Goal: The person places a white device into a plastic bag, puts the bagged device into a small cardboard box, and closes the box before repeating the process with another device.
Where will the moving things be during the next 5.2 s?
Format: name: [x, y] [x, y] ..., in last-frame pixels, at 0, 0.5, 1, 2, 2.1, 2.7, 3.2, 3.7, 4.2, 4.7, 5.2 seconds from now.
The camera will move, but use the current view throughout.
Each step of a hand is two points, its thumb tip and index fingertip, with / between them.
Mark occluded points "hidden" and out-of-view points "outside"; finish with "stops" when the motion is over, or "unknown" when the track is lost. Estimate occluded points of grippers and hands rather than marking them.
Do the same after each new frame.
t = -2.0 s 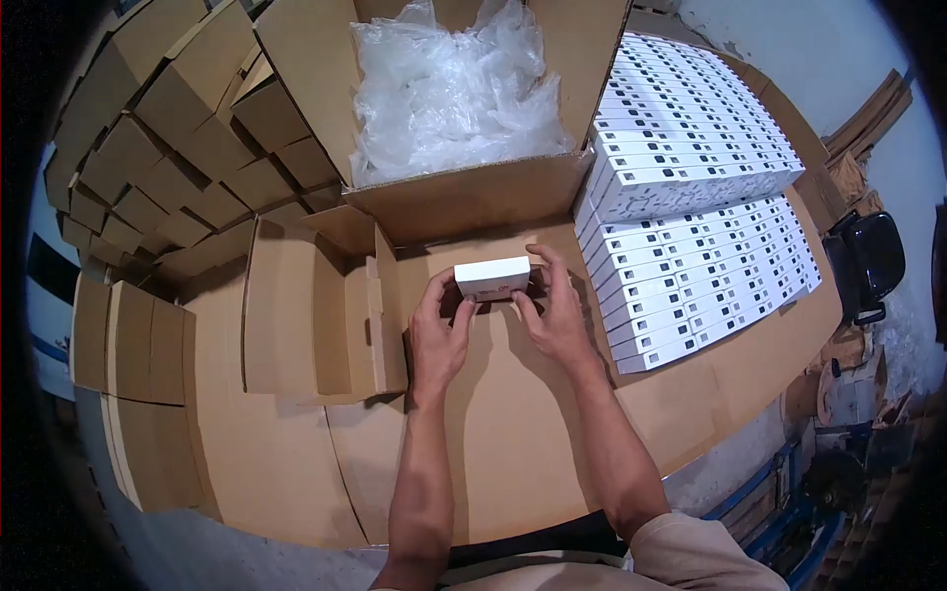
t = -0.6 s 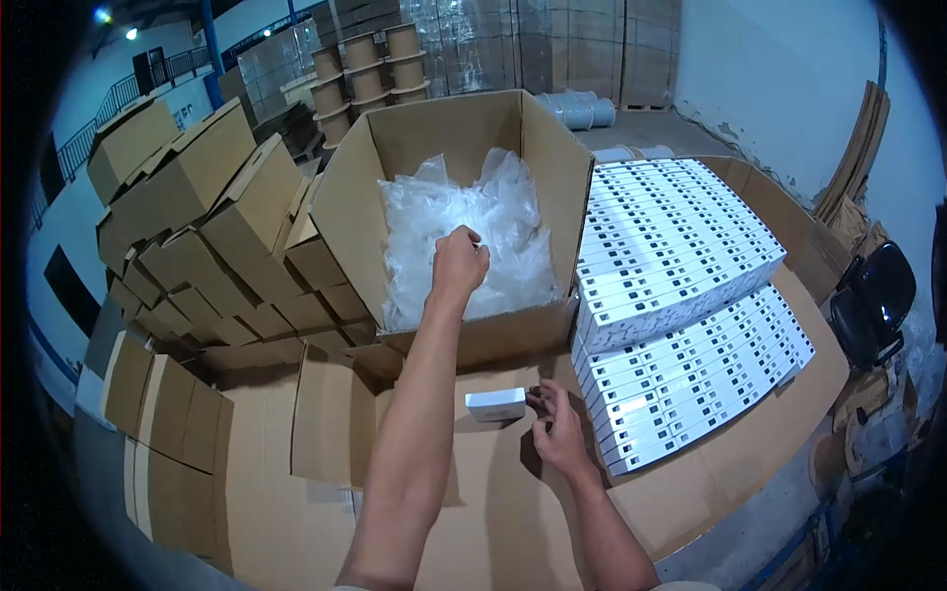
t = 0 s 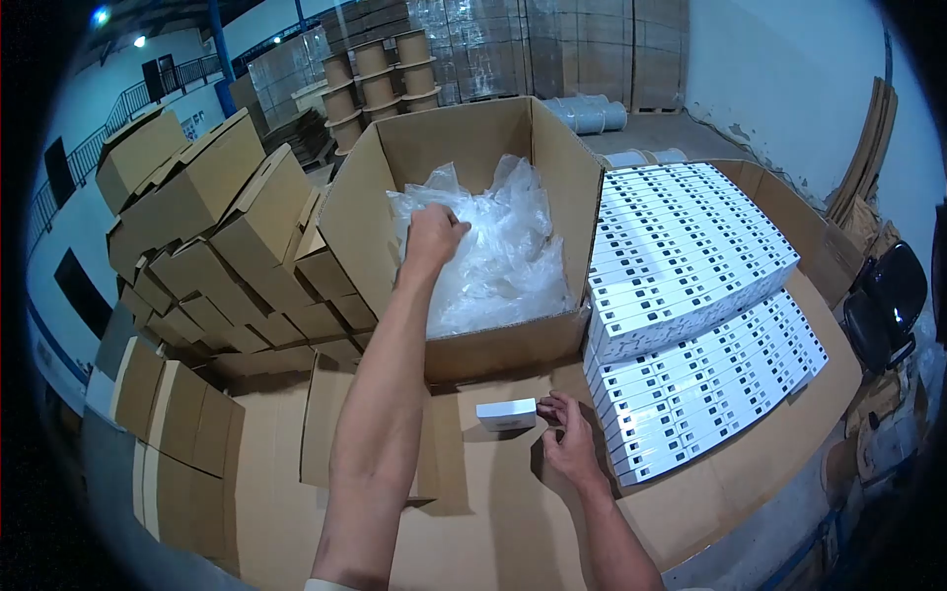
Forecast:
clear plastic bag: [460, 248] [446, 206] [521, 446] [501, 460] [501, 462] [510, 475] [507, 479] stops
left hand: [468, 227]/[452, 228] [445, 156]/[430, 179] [499, 445]/[487, 430] [459, 449]/[470, 449] [463, 450]/[475, 451] [469, 453]/[478, 468] [466, 445]/[478, 454] [511, 465]/[492, 452] [512, 465]/[495, 455] [514, 469]/[497, 457] [522, 484]/[506, 460]
right hand: [552, 432]/[553, 396] [553, 430]/[555, 396] [573, 430]/[562, 419] [532, 447]/[541, 460] [533, 445]/[541, 459] [539, 441]/[541, 456] [541, 444]/[542, 454] [536, 452]/[539, 437] [525, 460]/[526, 454] [523, 470]/[523, 463] [521, 478]/[520, 468]

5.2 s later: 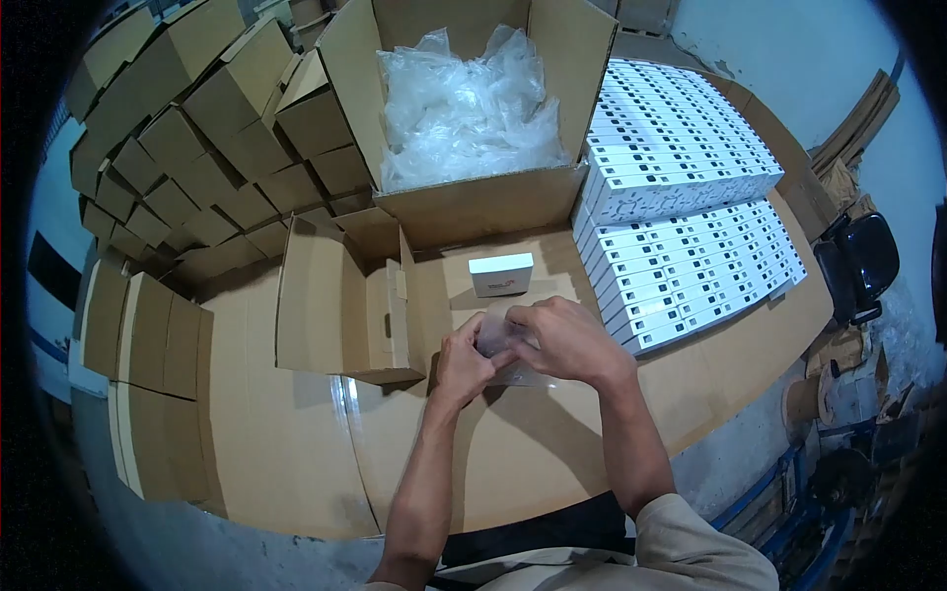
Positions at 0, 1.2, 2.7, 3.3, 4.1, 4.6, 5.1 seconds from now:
small white device with logo: [500, 273] [502, 273] [519, 263] [520, 280] [500, 291] [493, 289] [500, 310]
clear plastic bag: [511, 352] [499, 325] [504, 331] [504, 335] [498, 337] [501, 335] [504, 326]
left hand: [520, 353]/[500, 327] [507, 343]/[488, 324] [510, 339]/[489, 318] [511, 343]/[491, 319] [477, 311]/[479, 306] [451, 303]/[471, 301] [455, 300]/[466, 283]
right hand: [525, 340]/[522, 328] [540, 276]/[537, 251] [553, 269]/[563, 260] [552, 275]/[563, 260] [524, 289]/[531, 261] [512, 315]/[520, 256] [523, 299]/[521, 278]

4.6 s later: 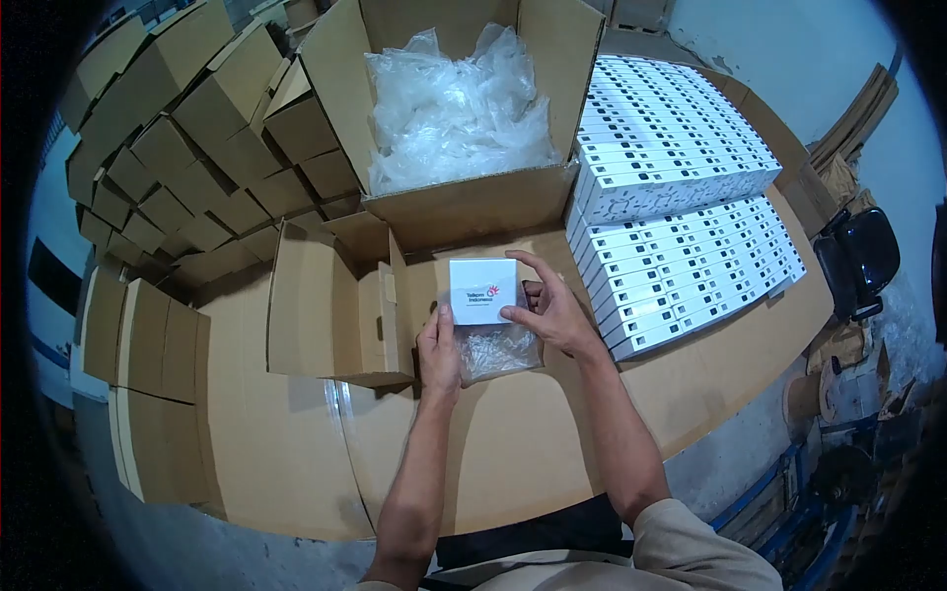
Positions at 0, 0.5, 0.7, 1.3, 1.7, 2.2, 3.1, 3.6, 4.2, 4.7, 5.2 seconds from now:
small white device with logo: [482, 291] [490, 312] [489, 319] [495, 320] [490, 308] [494, 317] [490, 315] [494, 317] [506, 314] [493, 318] [503, 278]
clear plastic bag: [493, 337] [494, 328] [492, 323] [494, 317] [489, 307] [491, 316] [488, 312] [487, 315] [500, 312] [491, 320] [494, 279]
left hand: [442, 305]/[463, 303] [445, 303]/[457, 285] [443, 300]/[454, 279] [440, 303]/[456, 282] [433, 299]/[449, 275] [481, 313]/[477, 307] [473, 300]/[457, 298] [474, 303]/[455, 296] [497, 320]/[496, 304] [490, 320]/[473, 297] [499, 373]/[452, 328]
right hand: [503, 317]/[510, 257] [513, 301]/[511, 280] [516, 298]/[512, 290] [518, 291]/[515, 285] [506, 308]/[506, 266] [512, 309]/[509, 301] [516, 323]/[505, 306] [514, 318]/[506, 296] [515, 318]/[509, 298] [516, 321]/[507, 298] [526, 289]/[528, 267]

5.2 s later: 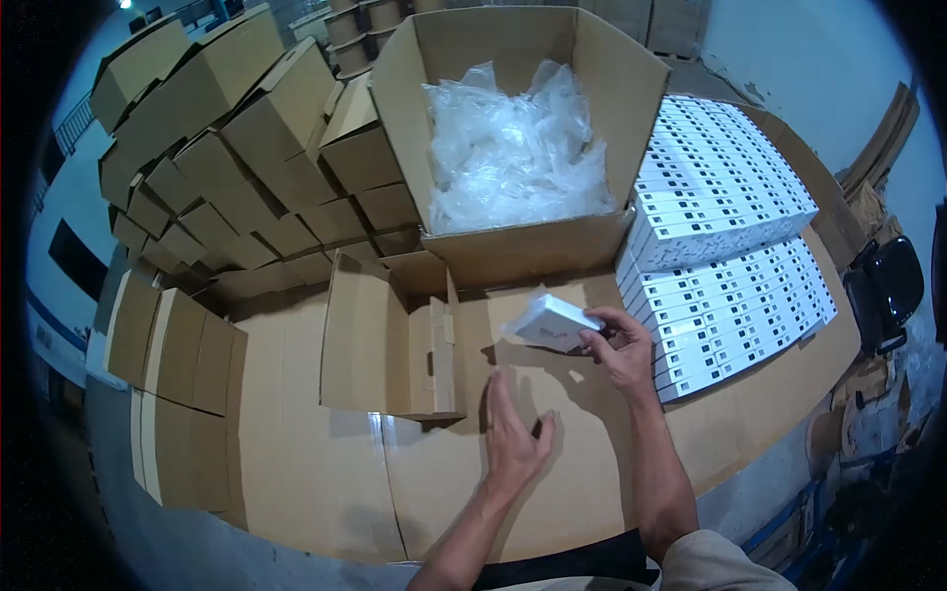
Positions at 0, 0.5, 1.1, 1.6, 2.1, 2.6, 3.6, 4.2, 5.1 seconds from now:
small white device with logo: [559, 324] [429, 263] [413, 263] [416, 277] [419, 284] stops
clear plastic bag: [550, 324] [422, 263] [410, 264] [414, 276] stops
small white device with logo: [826, 318] [826, 318] [826, 318] [826, 318] [826, 318] [826, 318] [828, 319] [821, 335] [776, 409]
left hand: [548, 414]/[507, 370] [550, 479]/[526, 436] [549, 477]/[526, 436] [550, 478]/[527, 436] [551, 476]/[528, 433] [560, 407]/[537, 367] [555, 332]/[535, 300] [561, 333]/[541, 303] [553, 354]/[542, 321]
right hand: [580, 334]/[583, 313] [468, 274]/[459, 252] [442, 266]/[429, 251] [440, 276]/[431, 267] [468, 304]/[434, 273] [536, 332]/[510, 284] [823, 346]/[837, 316] [827, 345]/[836, 323] [780, 421]/[791, 403]

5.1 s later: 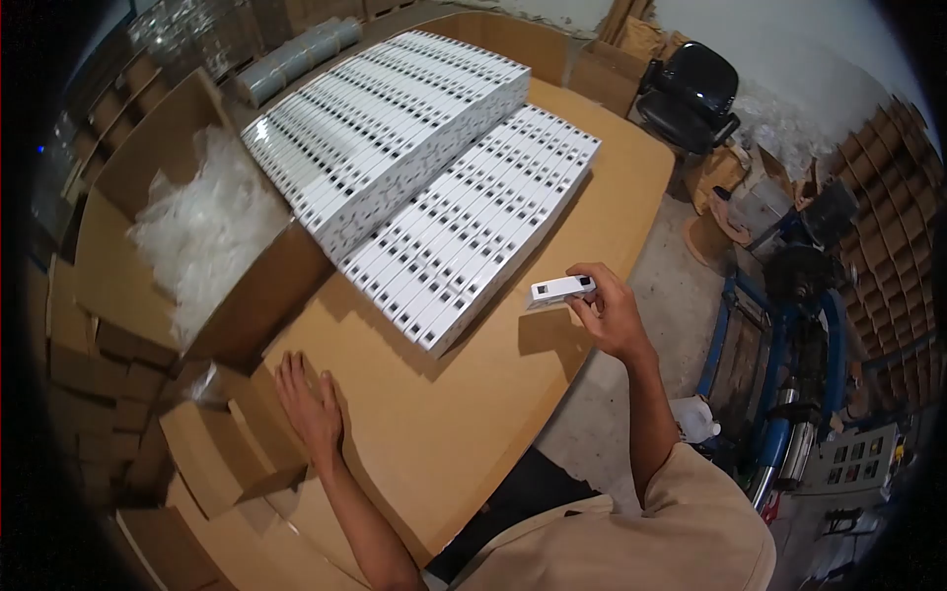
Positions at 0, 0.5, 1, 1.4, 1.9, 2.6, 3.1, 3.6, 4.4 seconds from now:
small white device with logo: [561, 291] [387, 374] [279, 361] [281, 349] [288, 355] stops
left hand: [322, 376]/[297, 356] [314, 379]/[294, 360] [264, 376]/[273, 364] [284, 373]/[263, 360] [289, 380]/[272, 368] [286, 387]/[246, 370] [228, 248]/[220, 232] [238, 221]/[222, 205] [200, 157]/[192, 158]
right hand: [577, 299]/[575, 275] [413, 377]/[398, 348] [301, 363]/[283, 349] [310, 352]/[307, 337] [315, 354]/[314, 338] [332, 344]/[319, 328] stops

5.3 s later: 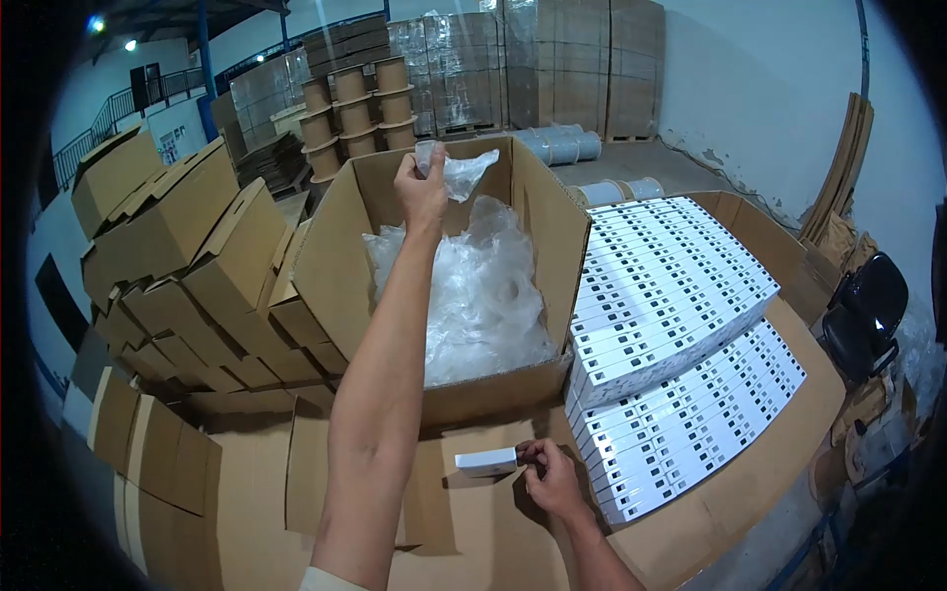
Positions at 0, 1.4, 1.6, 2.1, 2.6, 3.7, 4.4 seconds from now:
clear plastic bag: [459, 170] [512, 525] [508, 521] [485, 505] [482, 507] [498, 516] [497, 506]
left hand: [440, 145]/[438, 164] [484, 509]/[482, 507] [491, 505]/[485, 505] [458, 499]/[462, 500] [436, 496]/[448, 504] [459, 497]/[469, 505] [465, 497]/[465, 499]
right hand: [531, 466]/[529, 453] [517, 500]/[516, 495] [525, 486]/[521, 481] [513, 489]/[516, 485] [523, 484]/[526, 489] [538, 481]/[538, 488] [532, 481]/[533, 492]

